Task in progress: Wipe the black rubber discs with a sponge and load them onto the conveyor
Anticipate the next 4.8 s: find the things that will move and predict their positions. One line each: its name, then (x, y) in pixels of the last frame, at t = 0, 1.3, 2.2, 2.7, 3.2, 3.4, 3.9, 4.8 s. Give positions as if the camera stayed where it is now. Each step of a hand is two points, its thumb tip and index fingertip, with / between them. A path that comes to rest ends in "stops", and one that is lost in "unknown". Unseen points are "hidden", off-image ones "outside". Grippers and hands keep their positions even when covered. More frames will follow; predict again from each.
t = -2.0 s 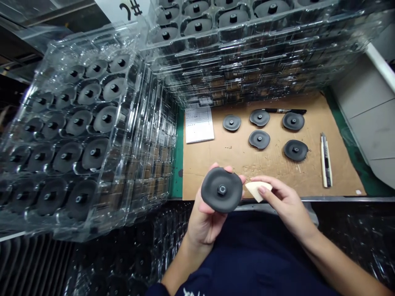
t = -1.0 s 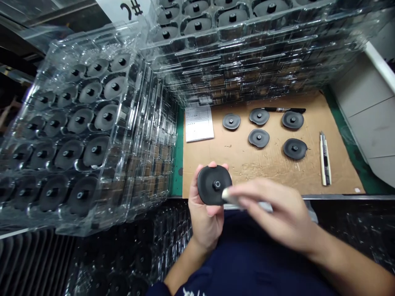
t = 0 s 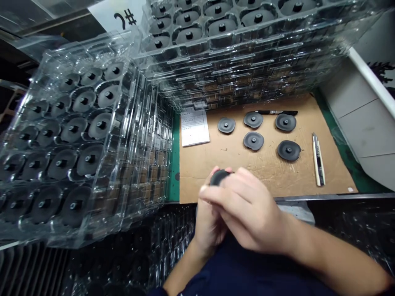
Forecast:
black rubber disc: (219, 179) (231, 187) (216, 180) (214, 180) (220, 182) (225, 184) (230, 185) (238, 192)
cream wedge sponge: (205, 191) (243, 189) stops
cream utility knife: (318, 160) (318, 149) (255, 189) (253, 188) (263, 186) (260, 188) (266, 182) (285, 187)
left hand: (220, 197)/(220, 171) (243, 202)/(211, 169) (232, 187)/(195, 170) (230, 188)/(192, 172) (237, 191)/(199, 173) (239, 191)/(210, 175) (243, 192)/(220, 178) (252, 207)/(221, 168)
right hand: (225, 204)/(206, 195) (306, 158)/(304, 144) (262, 197)/(251, 182) (258, 195)/(247, 181) (251, 191)/(245, 182) (248, 190)/(244, 190) (250, 184)/(248, 187) (263, 194)/(259, 195)

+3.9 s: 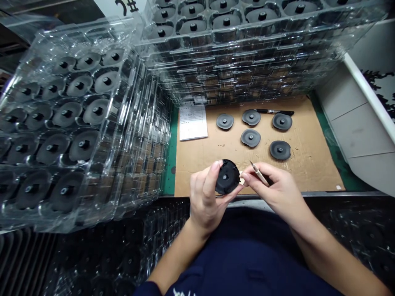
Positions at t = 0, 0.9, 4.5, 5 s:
black rubber disc: (226, 177) (233, 184) (222, 249) (202, 186)
cream wedge sponge: (241, 179) (241, 179) hidden (228, 181)
cream utility knife: (260, 175) (277, 180) hidden (319, 149)
left hand: (237, 186)/(216, 166) (245, 200)/(218, 160) outside/(180, 195) (191, 192)/(197, 175)
right hand: (244, 177)/(243, 181) (257, 186)/(252, 188) outside/(181, 248) (233, 189)/(229, 171)

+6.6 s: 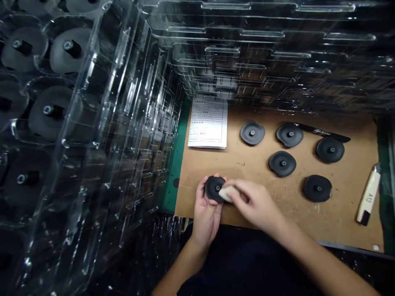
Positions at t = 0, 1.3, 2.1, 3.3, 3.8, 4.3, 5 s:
black rubber disc: (216, 189) (249, 295) hidden (254, 250) (267, 291) (255, 285) (251, 254)
cream wedge sponge: (228, 193) hidden hidden hidden hidden outside (313, 287)
left hand: (216, 199)/(207, 180) outside/(242, 242) unknown
right hand: (229, 197)/(222, 194) outside outside outside outside/(277, 295) outside/(248, 290) (283, 256)/(271, 231)

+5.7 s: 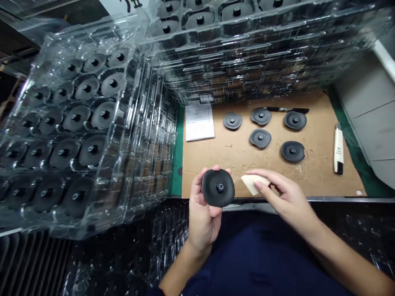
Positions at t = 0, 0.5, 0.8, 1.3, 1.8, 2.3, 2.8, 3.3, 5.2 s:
black rubber disc: (218, 187) (221, 193) (228, 188) (220, 199) (227, 205) (212, 220) (224, 215) (205, 231) hidden
cream wedge sponge: (254, 183) (209, 175) (239, 189) (248, 182) (240, 179) (232, 177) (237, 169) stops
left hand: (221, 211)/(206, 172) (226, 203)/(217, 170) (220, 211)/(218, 172) (201, 201)/(221, 181) (213, 211)/(229, 187) (187, 219)/(217, 196) (241, 229)/(191, 207) (186, 234)/(195, 237) unknown
right hand: (258, 183)/(249, 175) (229, 191)/(212, 180) (251, 194)/(236, 185) (250, 181)/(241, 176) (236, 195)/(219, 192) (242, 184)/(232, 180) (253, 206)/(240, 194) (231, 218)/(229, 219) (300, 107)/(296, 107)

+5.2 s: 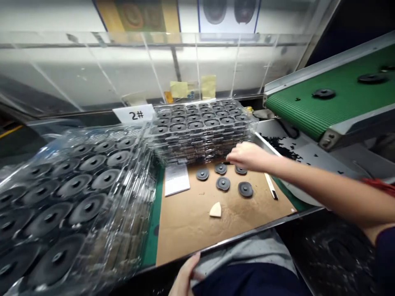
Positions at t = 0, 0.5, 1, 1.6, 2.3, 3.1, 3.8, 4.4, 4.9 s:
cream wedge sponge: (215, 210) (215, 210) (215, 210) (217, 212) (220, 215) hidden hidden (197, 229) (219, 227)
black rubber disc: (323, 94) (315, 92) (268, 148) (211, 215) (201, 234) (199, 234) (201, 235) (202, 224) (206, 225)
right hand: (233, 162)/(232, 162) (330, 67)/(328, 88) unknown

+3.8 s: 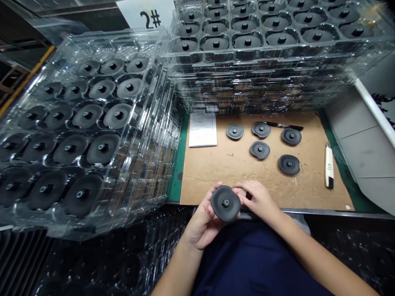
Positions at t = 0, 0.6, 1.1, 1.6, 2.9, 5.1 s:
cream wedge sponge: hidden (222, 193) (250, 199) hidden (237, 191) (252, 175)
black rubber disc: (226, 204) (229, 194) (237, 202) hidden (227, 199) (233, 206)
left hand: (215, 208)/(221, 185) (225, 200)/(225, 178) (235, 215)/(233, 181) unknown
right hand: (236, 193)/(233, 191) (240, 201)/(228, 188) (253, 206)/(240, 197) (247, 198)/(230, 190) (248, 200)/(234, 194) (253, 174)/(243, 170)

